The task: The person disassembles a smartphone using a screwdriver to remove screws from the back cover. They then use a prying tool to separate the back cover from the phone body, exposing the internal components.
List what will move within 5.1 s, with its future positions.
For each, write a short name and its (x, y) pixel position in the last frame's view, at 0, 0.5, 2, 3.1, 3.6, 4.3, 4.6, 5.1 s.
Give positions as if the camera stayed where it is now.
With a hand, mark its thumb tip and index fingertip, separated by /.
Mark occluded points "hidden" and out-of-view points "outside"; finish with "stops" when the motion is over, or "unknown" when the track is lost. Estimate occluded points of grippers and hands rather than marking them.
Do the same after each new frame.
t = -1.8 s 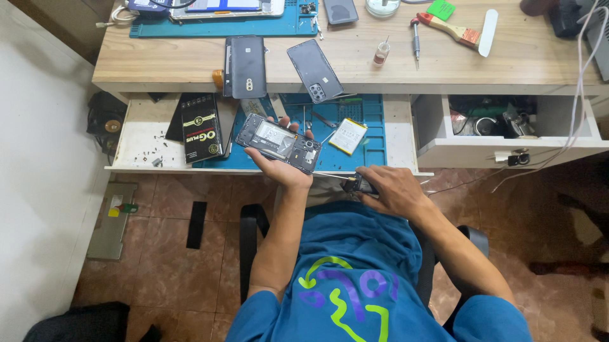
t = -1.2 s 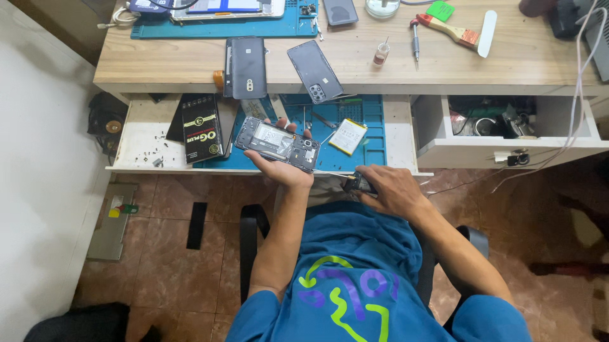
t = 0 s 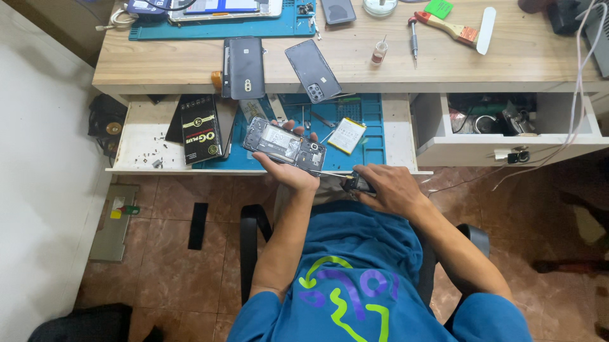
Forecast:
opened smartphone with exposed battery: (285, 145) (285, 146) (286, 146) (267, 153) stops
black electric screwdriver tool with long thin shaft: (362, 183) (362, 184) (358, 184) (345, 197) (346, 198) (350, 197) stops
left hand: (253, 158)/(273, 128) (255, 158)/(274, 128) (254, 162)/(276, 125) (245, 178)/(244, 136) (246, 181)/(242, 136) (240, 175)/(241, 137) (236, 173)/(239, 136) (235, 172)/(240, 135)
right hand: (356, 198)/(356, 175) (357, 198)/(356, 175) (350, 198)/(351, 175) (336, 210)/(339, 188) (336, 211)/(338, 187) (341, 210)/(345, 187) stops

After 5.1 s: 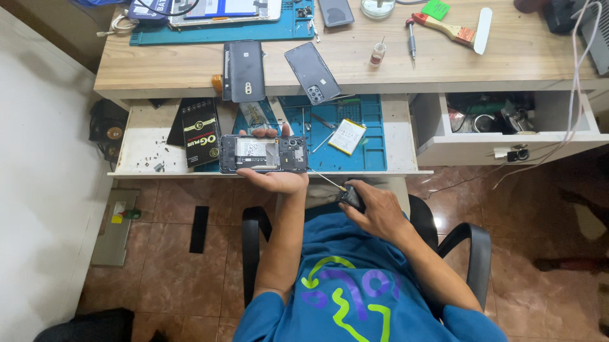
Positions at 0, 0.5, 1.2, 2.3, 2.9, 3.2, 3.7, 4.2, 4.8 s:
opened smartphone with exposed battery: (264, 154) (267, 153) (273, 151) (270, 151) (267, 151) (266, 151) (267, 150) (302, 151) (315, 146)
black electric screwdriver tool with long thin shaft: (352, 197) (355, 194) (360, 186) (358, 192) (356, 197) (355, 198) (355, 200) (358, 154) (385, 168)
left hand: (236, 175)/(241, 137) (240, 172)/(248, 135) (245, 163)/(262, 131) (242, 162)/(259, 130) (239, 163)/(254, 131) (241, 164)/(252, 131) (241, 164)/(253, 131) (266, 184)/(278, 136) (306, 157)/(303, 152)
right hand: (343, 210)/(346, 188) (346, 205)/(349, 183) (353, 199)/(357, 178) (348, 205)/(349, 182) (346, 210)/(347, 185) (346, 211)/(346, 187) (346, 213)/(344, 188) (338, 160)/(345, 144) (374, 183)/(380, 159)

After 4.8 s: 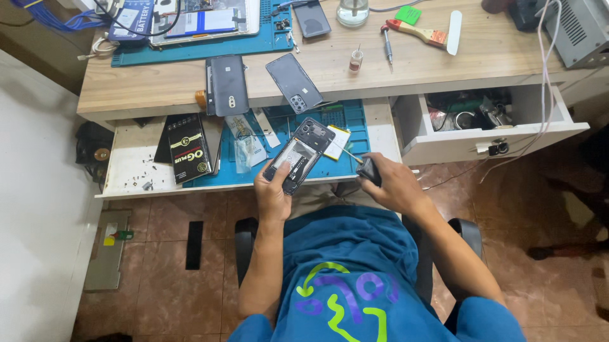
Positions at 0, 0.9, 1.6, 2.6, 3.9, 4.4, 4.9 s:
opened smartphone with exposed battery: (300, 155) (300, 150) (306, 133) stops
left hand: (292, 166)/(288, 161) (295, 162)/(290, 156) (300, 146)/(296, 140) stops
right hand: (361, 186)/(365, 162) (363, 187)/(367, 163) (367, 174)/(369, 151) (365, 177)/(368, 155) stops

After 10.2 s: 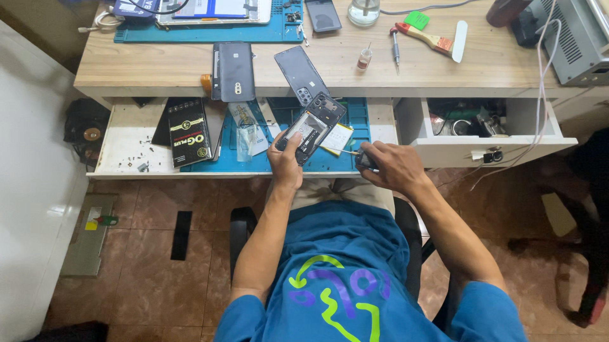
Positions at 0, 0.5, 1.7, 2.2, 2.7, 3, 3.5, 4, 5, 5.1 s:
opened smartphone with exposed battery: (311, 128) (311, 128) (312, 128) (310, 134) (321, 152) (324, 156) stops
black electric screwdriver tool with long thin shaft: (368, 161) (367, 160) (372, 151) (380, 151) (382, 159) (378, 165) (378, 170) (378, 178) (397, 162) (397, 162)
left hand: (303, 138)/(299, 133) (301, 138)/(298, 134) (302, 138)/(300, 136) (302, 140)/(300, 138) (316, 164)/(311, 156) (315, 173)/(291, 158) (325, 169)/(314, 148) (319, 174)/(312, 182) (286, 145)/(292, 135) (286, 147)/(290, 136)
right hand: (363, 174)/(362, 153) (361, 172)/(361, 150) (368, 163)/(367, 143) (371, 162)/(374, 137) (372, 171)/(376, 144) (367, 178)/(371, 151) (370, 184)/(370, 158) (378, 193)/(368, 162) (387, 176)/(387, 144) (386, 177)/(386, 146)

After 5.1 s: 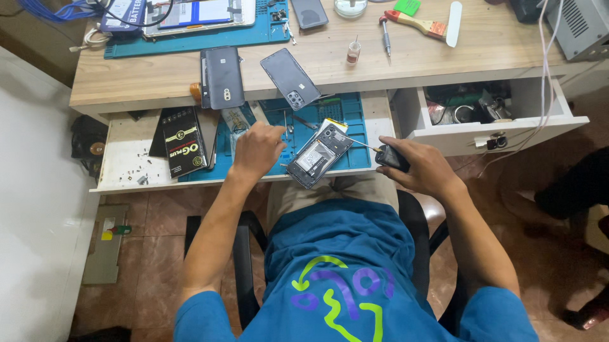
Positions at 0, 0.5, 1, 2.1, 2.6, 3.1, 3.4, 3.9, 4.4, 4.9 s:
opened smartphone with exposed battery: (320, 155) (322, 155) (324, 153) (300, 146) (297, 144) (295, 144) stops
black electric screwdriver tool with long thin shaft: (393, 159) (383, 159) (363, 167) (374, 170) (375, 173) (374, 176) stops
left hand: (281, 149)/(284, 138) (304, 160)/(298, 150) (322, 170)/(310, 154) (284, 138)/(315, 134) (279, 136)/(312, 133) (278, 135)/(312, 133) (277, 136)/(310, 133) (277, 136)/(311, 133) (276, 136)/(310, 132) (273, 135)/(303, 129)
right hand: (383, 174)/(380, 143) (373, 174)/(373, 145) (354, 179)/(354, 158) (371, 186)/(369, 161) (372, 188)/(369, 167) (373, 191)/(368, 170) stops

